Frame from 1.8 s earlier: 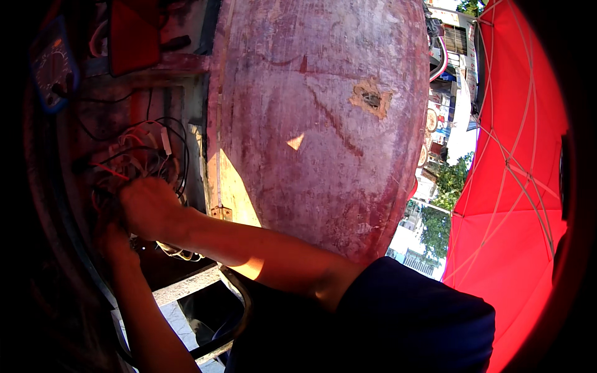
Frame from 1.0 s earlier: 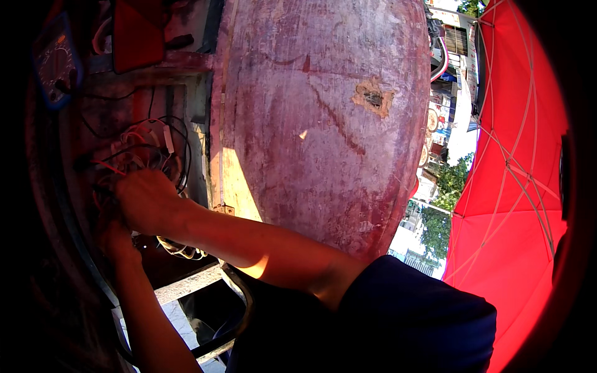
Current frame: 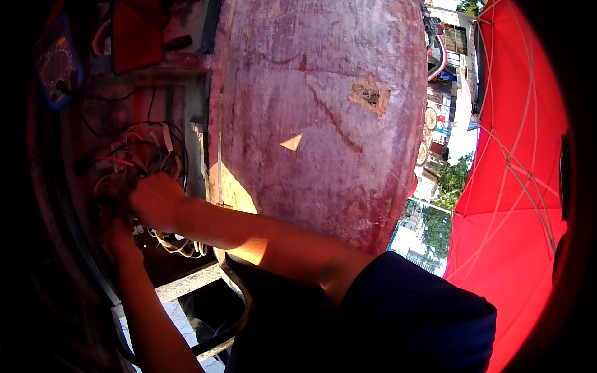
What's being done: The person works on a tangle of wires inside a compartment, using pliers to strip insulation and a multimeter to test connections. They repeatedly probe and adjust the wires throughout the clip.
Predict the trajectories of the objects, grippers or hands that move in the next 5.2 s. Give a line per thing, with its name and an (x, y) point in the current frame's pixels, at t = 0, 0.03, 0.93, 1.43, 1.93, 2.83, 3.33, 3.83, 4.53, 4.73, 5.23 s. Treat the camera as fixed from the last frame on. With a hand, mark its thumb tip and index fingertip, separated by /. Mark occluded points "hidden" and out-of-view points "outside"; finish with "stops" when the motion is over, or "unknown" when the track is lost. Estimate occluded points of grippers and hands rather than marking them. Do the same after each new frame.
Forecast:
right hand: (139, 207)/(134, 195) (138, 208)/(135, 197) (135, 209)/(133, 199) (134, 212)/(135, 203) (135, 212)/(132, 203) (133, 214)/(131, 203) (132, 214)/(131, 204) (138, 211)/(135, 200) (136, 221)/(131, 200) (135, 219)/(130, 200) (131, 214)/(132, 208)

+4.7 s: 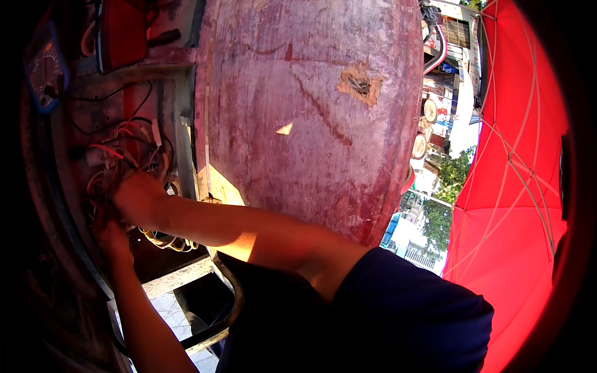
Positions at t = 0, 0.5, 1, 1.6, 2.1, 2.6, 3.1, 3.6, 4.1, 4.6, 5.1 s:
black multimeter probe: hidden hidden hidden hidden (181, 185) (195, 177) (173, 161) (150, 116) (151, 99) (158, 109) (154, 98)
tangle of colored wires: (126, 166) (127, 169) (127, 170) (123, 166) (133, 181) (133, 181) (133, 181) (133, 181) (138, 179) stops
left hand: (112, 205)/(112, 196) (111, 205)/(112, 194) (111, 205)/(110, 191) (110, 201)/(109, 189) (107, 221)/(101, 208) (61, 196)/(49, 189) (59, 198)/(48, 192) (61, 201)/(49, 197) stops
right hand: (127, 214)/(123, 196) (123, 209)/(125, 203) (123, 208)/(124, 202) (124, 207)/(120, 197) (176, 193)/(175, 191) (194, 189)/(191, 185) (179, 176)/(174, 172) (157, 154)/(152, 128) (146, 137)/(146, 115) (157, 149)/(151, 120) (152, 137)/(152, 114)

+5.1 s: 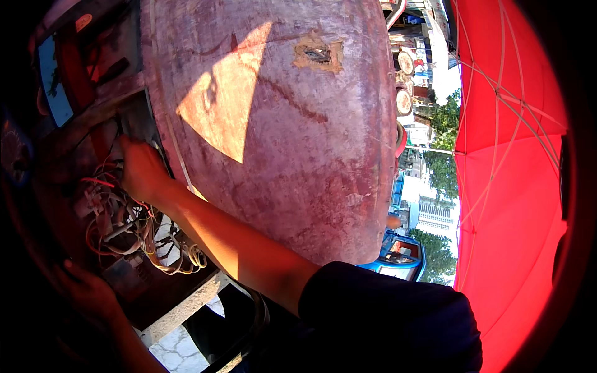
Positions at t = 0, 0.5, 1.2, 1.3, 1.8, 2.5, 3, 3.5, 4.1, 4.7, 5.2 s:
black multimeter probe: (120, 133) (116, 135) (116, 135) (115, 135) (114, 135) (114, 126) (110, 143) (113, 137) (108, 206) (104, 183) (106, 184)
left hand: (66, 262)/(56, 263) (66, 261)/(55, 262) (66, 261)/(55, 259) (66, 261)/(55, 260) (66, 261)/(54, 260) (67, 260)/(50, 254) (61, 260)/(44, 251) (62, 260)/(49, 257) (65, 262)/(55, 263) stops
right hand: (130, 171)/(123, 149) (127, 174)/(121, 152) (130, 175)/(120, 153) (130, 175)/(120, 153) (125, 173)/(116, 153) (122, 156)/(115, 141) (127, 172)/(117, 160) (124, 172)/(115, 152) (123, 218)/(106, 199) (108, 191)/(102, 177) (112, 191)/(103, 177)

